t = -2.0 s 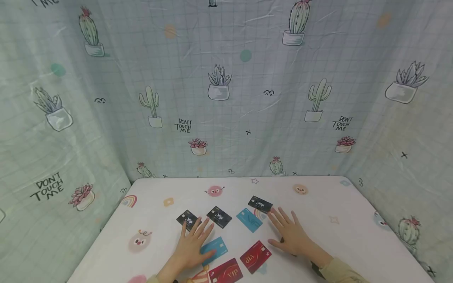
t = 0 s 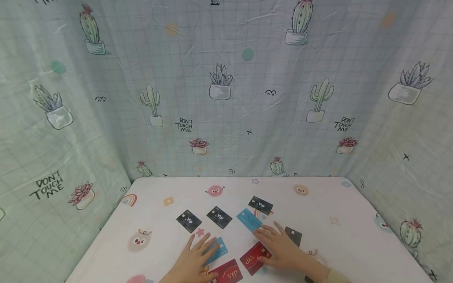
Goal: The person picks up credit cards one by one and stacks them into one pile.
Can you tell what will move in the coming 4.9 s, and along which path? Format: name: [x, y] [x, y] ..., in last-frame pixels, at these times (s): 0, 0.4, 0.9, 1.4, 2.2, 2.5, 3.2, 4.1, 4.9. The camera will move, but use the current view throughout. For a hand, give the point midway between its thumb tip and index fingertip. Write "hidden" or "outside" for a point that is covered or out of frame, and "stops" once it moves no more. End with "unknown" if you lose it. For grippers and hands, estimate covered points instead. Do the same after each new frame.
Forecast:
left hand: [219, 259] [219, 268] [218, 277] [218, 282] [219, 282] outside [218, 278] stops
right hand: [253, 247] [249, 252] [243, 257] [240, 262] [232, 272] [230, 275] stops

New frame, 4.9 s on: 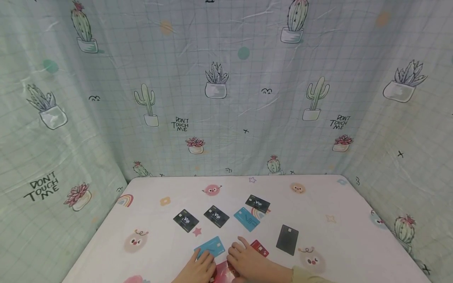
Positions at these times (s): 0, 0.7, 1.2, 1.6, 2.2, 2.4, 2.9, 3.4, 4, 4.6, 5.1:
red VIP card: [224, 273] [224, 272] [224, 271] [226, 271] [228, 267] [230, 265] [233, 258] [235, 251] [235, 243] [235, 240] [234, 238]
left hand: [216, 277] [216, 279] [217, 277] [220, 277] [222, 271] [223, 269] [224, 261] [225, 254] [225, 246] [226, 242] [226, 241]
right hand: [226, 273] [225, 275] [227, 272] [230, 271] [233, 267] [234, 266] [239, 258] [240, 251] [241, 245] [242, 241] [241, 239]

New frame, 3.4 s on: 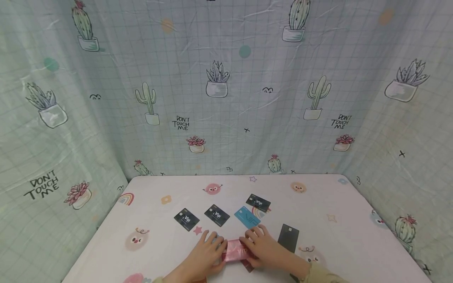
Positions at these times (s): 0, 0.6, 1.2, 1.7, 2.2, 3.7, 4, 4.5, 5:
red VIP card: [235, 250] [235, 242] [236, 239] stops
left hand: [226, 253] [226, 245] [226, 242] stops
right hand: [241, 250] [242, 244] [242, 240] [242, 238] stops

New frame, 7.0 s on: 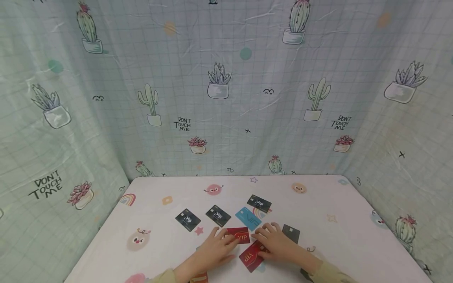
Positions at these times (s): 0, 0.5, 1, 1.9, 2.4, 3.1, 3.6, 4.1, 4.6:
left hand: [237, 250] [241, 256] [249, 264] [250, 269] stops
right hand: [253, 247] [259, 248] [263, 252] [261, 252] [260, 254] [258, 258] [258, 260] stops

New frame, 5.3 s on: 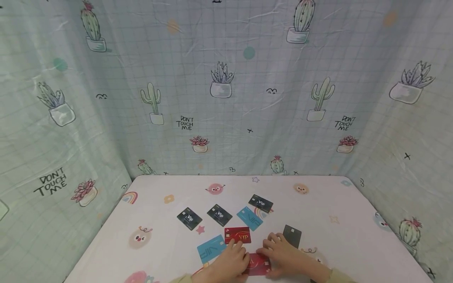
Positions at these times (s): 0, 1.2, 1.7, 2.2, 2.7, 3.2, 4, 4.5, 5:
red VIP card: [255, 264] [252, 262] [251, 261] [247, 252] [244, 246] [241, 240] [239, 233] stops
left hand: [249, 271] [245, 267] [244, 265] [239, 255] [236, 247] [232, 241] [230, 235] stops
right hand: [258, 266] [256, 264] [254, 262] [251, 254] [249, 246] [247, 241] [246, 235] stops

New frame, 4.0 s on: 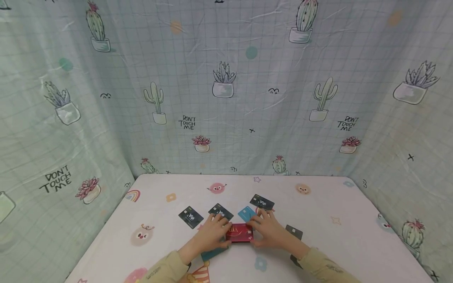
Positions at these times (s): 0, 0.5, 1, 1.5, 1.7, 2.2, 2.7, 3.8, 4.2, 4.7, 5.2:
left hand: [231, 234] [230, 235] [230, 236] [230, 237] [230, 237] [230, 238] [230, 237] [228, 238] [224, 244] [213, 249] [207, 249]
right hand: [247, 234] [247, 234] [246, 235] [246, 236] [246, 236] [246, 236] [245, 236] [246, 240] [244, 246] [238, 251] [228, 255]

